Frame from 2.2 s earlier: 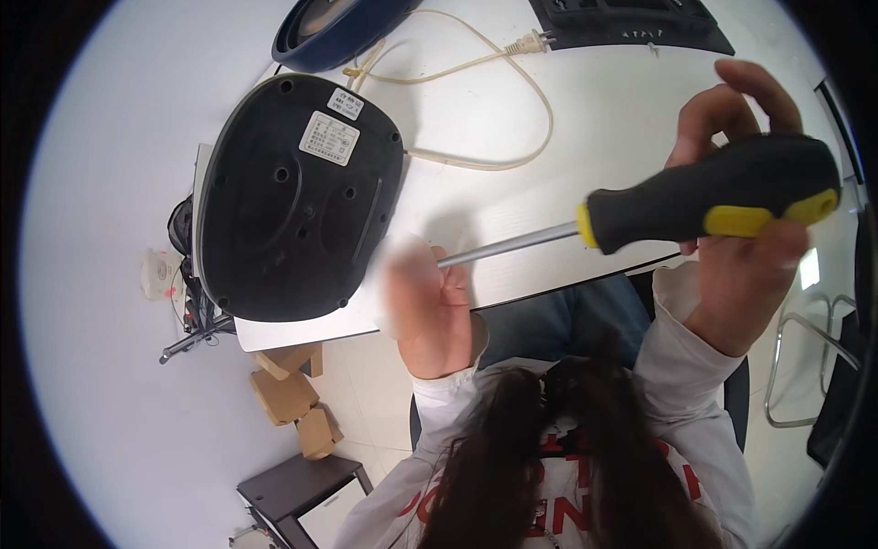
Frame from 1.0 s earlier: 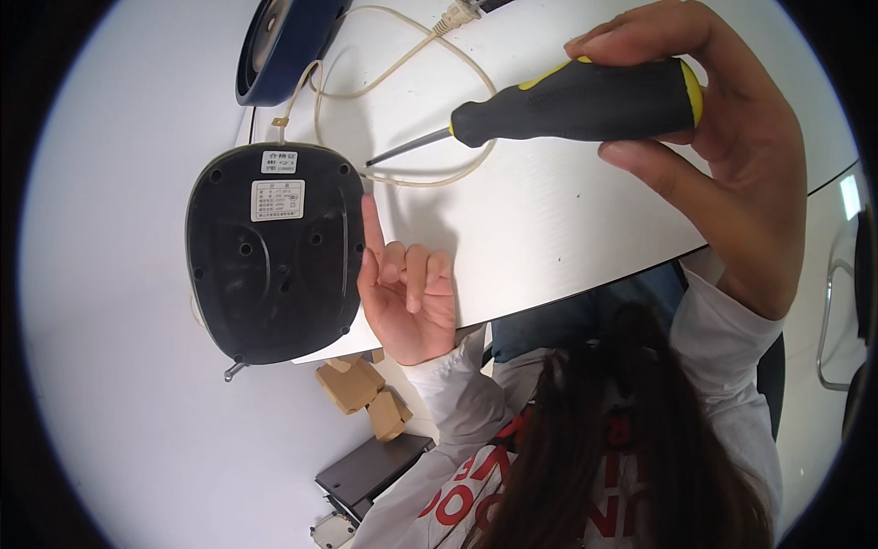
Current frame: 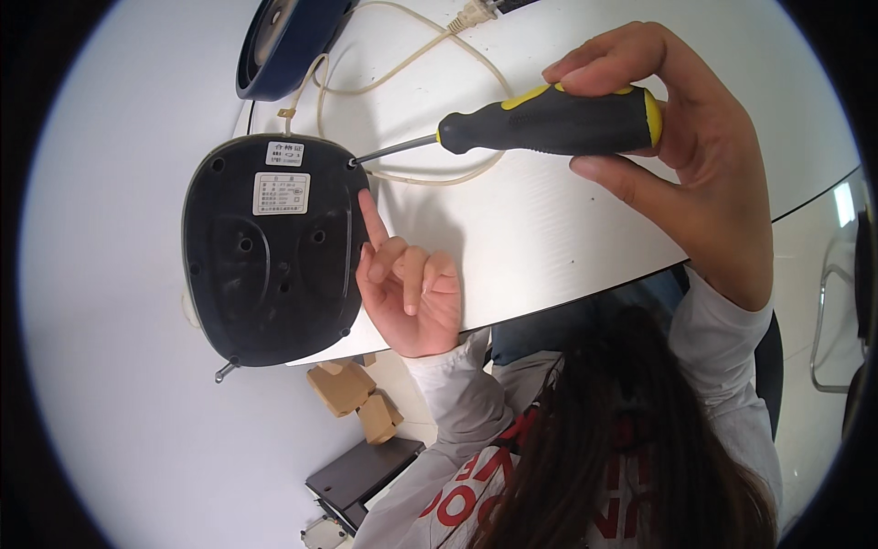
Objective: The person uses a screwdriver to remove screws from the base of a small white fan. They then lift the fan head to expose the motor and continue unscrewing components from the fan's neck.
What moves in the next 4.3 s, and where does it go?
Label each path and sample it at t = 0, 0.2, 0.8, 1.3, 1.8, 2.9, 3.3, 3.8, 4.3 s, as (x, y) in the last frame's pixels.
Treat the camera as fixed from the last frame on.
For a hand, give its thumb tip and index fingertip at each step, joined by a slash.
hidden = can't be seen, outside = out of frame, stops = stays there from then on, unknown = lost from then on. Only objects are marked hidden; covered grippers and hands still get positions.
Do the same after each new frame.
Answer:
black and yellow screwdriver: (514, 125) (508, 132) (491, 144) (482, 157) (479, 170) (468, 159) (493, 145) (498, 147) (488, 152)
small silver screw: (353, 162) (344, 172) (341, 181) hidden hidden hidden hidden hidden hidden
left hand: (361, 251)/(367, 195) (364, 252)/(367, 198) (366, 256)/(371, 197) (368, 256)/(371, 197) (371, 259)/(372, 196) (468, 174)/(502, 104) (465, 169)/(497, 106) (467, 172)/(491, 111) (449, 179)/(474, 112)
right hand: (592, 169)/(574, 95) (588, 176)/(569, 102) (575, 180)/(555, 113) (554, 175)/(551, 111) (556, 191)/(560, 129) (586, 211)/(579, 130) (613, 183)/(627, 142) (633, 206)/(630, 141) (617, 193)/(616, 145)

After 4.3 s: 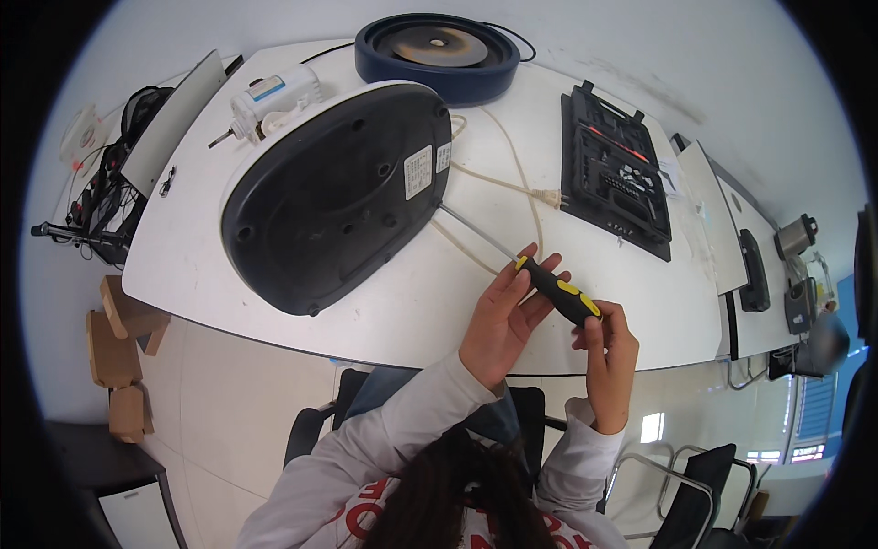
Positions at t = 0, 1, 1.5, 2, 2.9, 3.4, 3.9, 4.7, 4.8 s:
right hand: (579, 324)/(588, 305) (572, 325)/(598, 288) (580, 322)/(599, 288) (575, 324)/(589, 314) (568, 322)/(597, 282) (577, 314)/(590, 299) (566, 323)/(591, 289) (559, 325)/(593, 288) (561, 329)/(589, 292)

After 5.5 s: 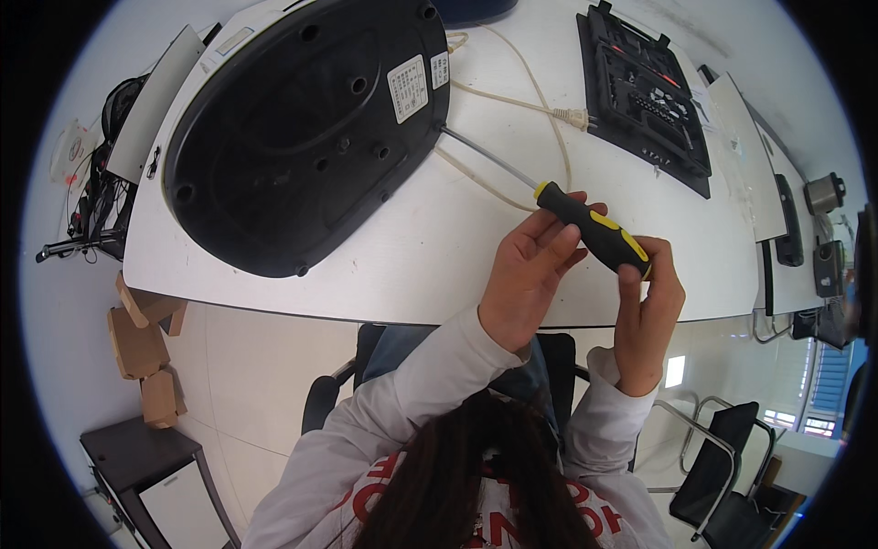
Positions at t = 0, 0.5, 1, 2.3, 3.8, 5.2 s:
black and yellow screwdriver: (556, 199) (556, 199) (550, 202) (555, 204) (707, 188) (646, 273)
left hand: (573, 226)/(580, 197) (574, 224)/(580, 196) (571, 231)/(578, 206) (569, 227)/(575, 204) (614, 292)/(624, 280) (549, 270)/(587, 276)
right hand: (600, 264)/(630, 239) (600, 263)/(625, 243) (596, 274)/(625, 235) (596, 272)/(625, 227) (698, 201)/(715, 180) (572, 292)/(606, 246)

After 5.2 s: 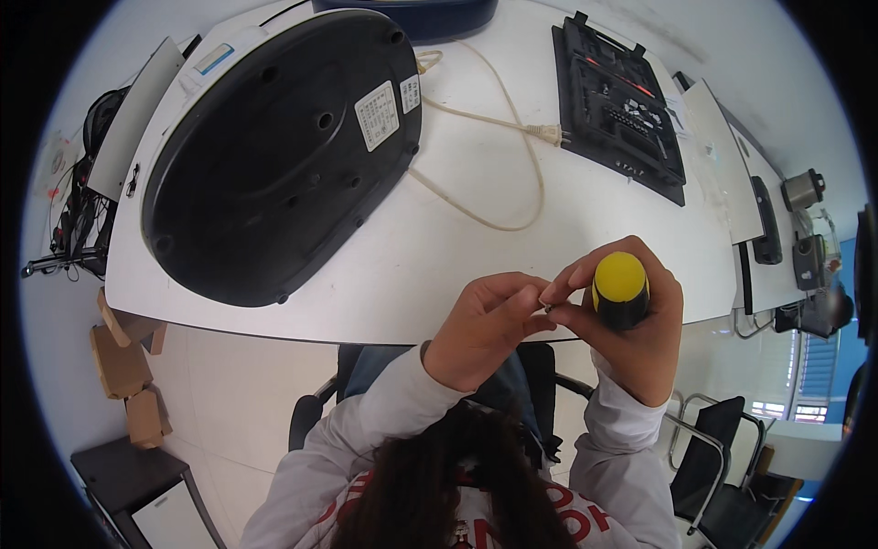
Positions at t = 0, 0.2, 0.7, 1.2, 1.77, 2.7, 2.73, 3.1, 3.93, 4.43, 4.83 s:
black and yellow screwdriver: (619, 291) (614, 295) (722, 403) (698, 374) (675, 348) (518, 291) (516, 290) (497, 288) (479, 295) stops
small silver screw: (546, 307) (543, 304) (512, 295) (524, 302) (492, 289) (374, 222) (375, 218) (362, 221) hidden hidden hidden
left hand: (523, 290)/(561, 293) (505, 292)/(549, 295) (483, 292)/(508, 299) (503, 299)/(522, 300) (464, 284)/(483, 293) (307, 336)/(334, 272) (300, 347)/(313, 282) (244, 319)/(181, 300) (261, 268)/(228, 242) (256, 268)/(234, 252) (255, 270)/(237, 262)
right hand: (546, 312)/(578, 266) (541, 312)/(574, 265) (801, 462)/(791, 442) (793, 424)/(776, 410) (765, 422)/(769, 346) (567, 345)/(603, 320) (566, 345)/(601, 319) (549, 342)/(580, 315) (544, 354)/(560, 321) (549, 356)/(556, 326) (542, 366)/(564, 317)

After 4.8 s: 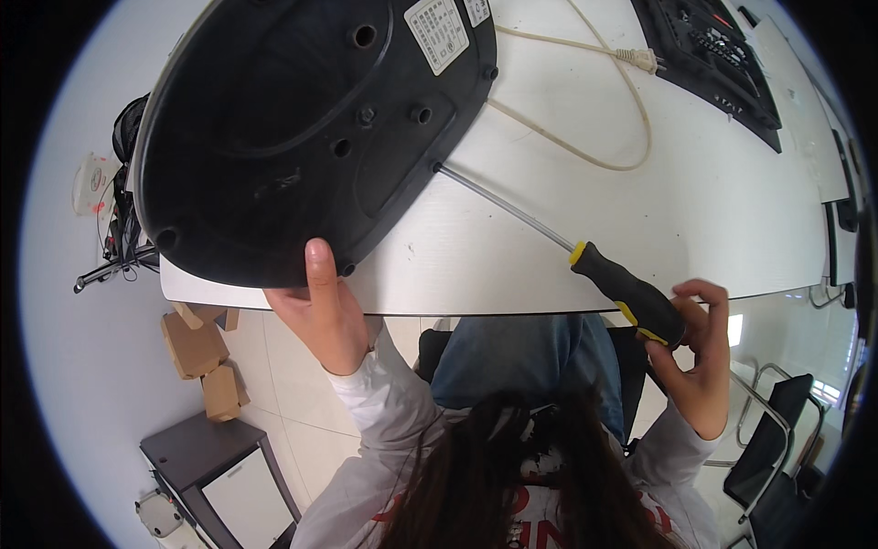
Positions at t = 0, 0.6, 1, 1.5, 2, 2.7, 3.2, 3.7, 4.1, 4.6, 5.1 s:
white fan with black base: (316, 121) (317, 96) stops
left hand: (309, 241)/(288, 234) (516, 400)/(525, 345) (629, 332)/(642, 283) (602, 282)/(626, 260) (594, 276)/(624, 255) (606, 286)/(632, 260) (603, 285)/(627, 254) (602, 287)/(629, 259) (609, 292)/(634, 261) (614, 297)/(630, 254) (607, 299)/(632, 262)
right hand: (652, 337)/(678, 279) (709, 303)/(660, 333) (704, 314)/(678, 335) (657, 343)/(685, 298) (646, 342)/(681, 294) (647, 337)/(683, 282) (650, 329)/(681, 289) (638, 341)/(679, 288) (642, 340)/(678, 288) (643, 349)/(675, 305) (644, 340)/(684, 297)

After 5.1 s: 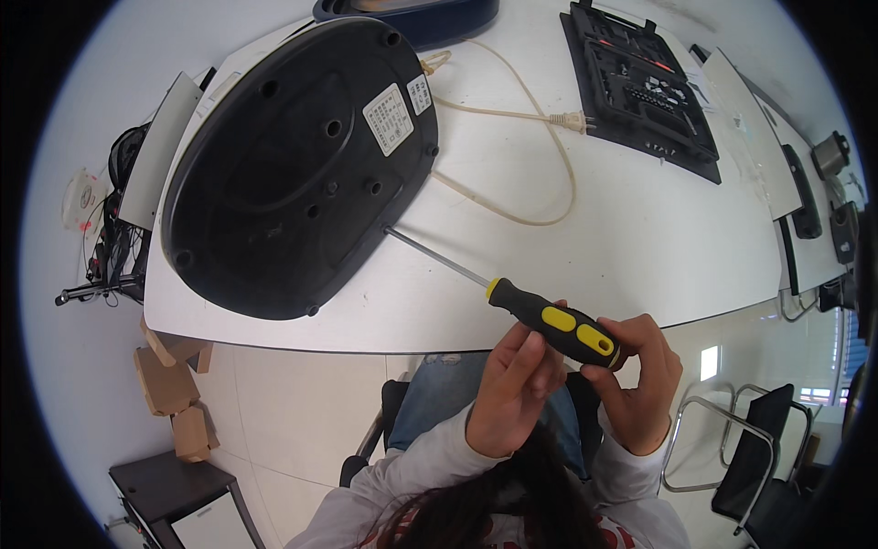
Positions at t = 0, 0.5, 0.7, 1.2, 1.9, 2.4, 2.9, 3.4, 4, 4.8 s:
black and yellow screwdriver: (505, 294) (506, 292) (503, 295) (503, 295) (501, 297) (503, 294) (494, 295) (494, 296) (492, 299) (491, 304)
left hand: (531, 334)/(559, 303) (493, 329)/(528, 289) (487, 334)/(525, 289) (483, 337)/(535, 292) (490, 344)/(537, 292) (486, 346)/(531, 291) unknown
right hand: (570, 368)/(605, 327) (567, 368)/(610, 317) (575, 365)/(603, 322) (572, 363)/(601, 310) (560, 377)/(592, 344) (573, 362)/(596, 321) (555, 369)/(585, 330) (576, 357)/(581, 339) (568, 357)/(579, 348) (540, 368)/(571, 342)

